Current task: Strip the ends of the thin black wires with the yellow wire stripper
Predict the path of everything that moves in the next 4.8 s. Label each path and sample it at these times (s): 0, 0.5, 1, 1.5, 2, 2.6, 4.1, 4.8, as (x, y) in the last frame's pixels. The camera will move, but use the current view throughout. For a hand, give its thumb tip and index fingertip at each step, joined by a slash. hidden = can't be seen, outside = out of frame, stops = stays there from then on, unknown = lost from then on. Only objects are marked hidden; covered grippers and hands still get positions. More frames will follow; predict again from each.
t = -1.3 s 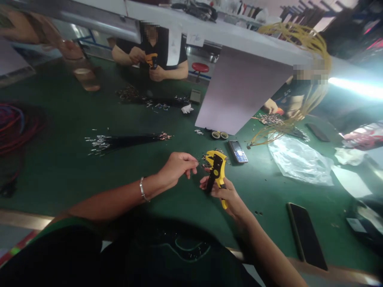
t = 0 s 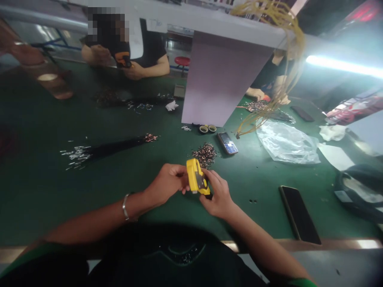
yellow wire stripper: (197, 179) (197, 183) (197, 185) (196, 184) (196, 182) (205, 171) stops
thin black wire: hidden hidden hidden hidden hidden (200, 174) (193, 166) (195, 171)
left hand: (195, 179)/(193, 185) (198, 184)/(194, 187) (201, 190)/(195, 188) (198, 189)/(194, 189) (196, 187)/(191, 189) (196, 176)/(198, 178) (193, 167)/(194, 166) (197, 174)/(196, 174)
right hand: (203, 193)/(200, 171) (204, 196)/(201, 174) (203, 195)/(199, 180) (203, 194)/(200, 184) (203, 192)/(202, 188) (203, 183)/(203, 182) (199, 190)/(197, 182) (198, 191)/(198, 184)

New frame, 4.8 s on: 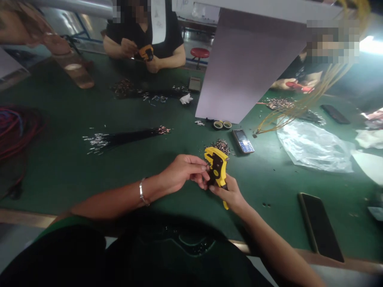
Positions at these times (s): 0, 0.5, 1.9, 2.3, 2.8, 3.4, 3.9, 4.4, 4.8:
yellow wire stripper: (218, 170) (218, 171) (207, 178) (206, 176) (208, 173) (222, 166) (222, 167) (218, 170) (216, 172)
left hand: (209, 169)/(208, 169) (210, 172)/(211, 174) (214, 184)/(207, 183) (212, 182)/(206, 184) (209, 179)/(209, 180) (210, 169)/(210, 170) (211, 168)/(210, 169) (213, 171)/(212, 172) (212, 175)/(212, 177)
right hand: (209, 186)/(209, 180) (209, 187)/(210, 182) (214, 188)/(213, 179) (215, 188)/(213, 182) (213, 188)/(212, 185) (216, 181)/(215, 174) (215, 183)/(214, 175) (213, 189)/(210, 177) (212, 188)/(209, 182)

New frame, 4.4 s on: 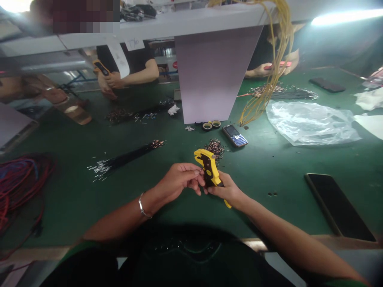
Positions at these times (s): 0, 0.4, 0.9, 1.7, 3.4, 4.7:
yellow wire stripper: (210, 171) (210, 173) (209, 177) (214, 168) (220, 162) (222, 164)
thin black wire: (202, 171) (201, 173) (200, 178) (195, 171) hidden hidden
left hand: (202, 173)/(203, 174) (203, 177)/(203, 179) (201, 183)/(203, 183) (195, 173)/(196, 173) (223, 200)/(231, 191) (113, 200)/(122, 187)
right hand: (208, 190)/(204, 180) (208, 190)/(205, 184) (208, 190)/(207, 188) (210, 185)/(209, 177) (217, 178)/(216, 173) (216, 179)/(216, 172)

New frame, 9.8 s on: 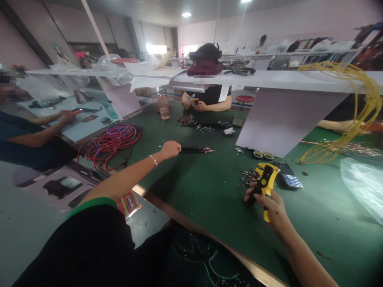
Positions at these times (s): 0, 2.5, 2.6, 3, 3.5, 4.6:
yellow wire stripper: (266, 183) hidden (272, 182) (271, 187) (274, 182) (280, 179)
thin black wire: hidden hidden hidden (240, 180) (251, 198) (247, 196)

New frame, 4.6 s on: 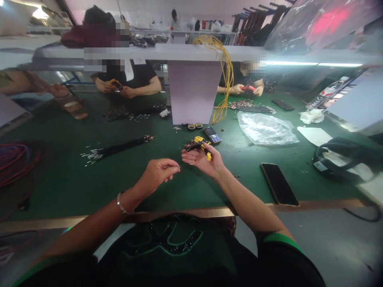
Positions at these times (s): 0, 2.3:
thin black wire: (180, 170) (201, 189)
left hand: (177, 168)/(179, 168) (195, 192)/(201, 191)
right hand: (204, 143)/(190, 147) (195, 159)/(191, 159)

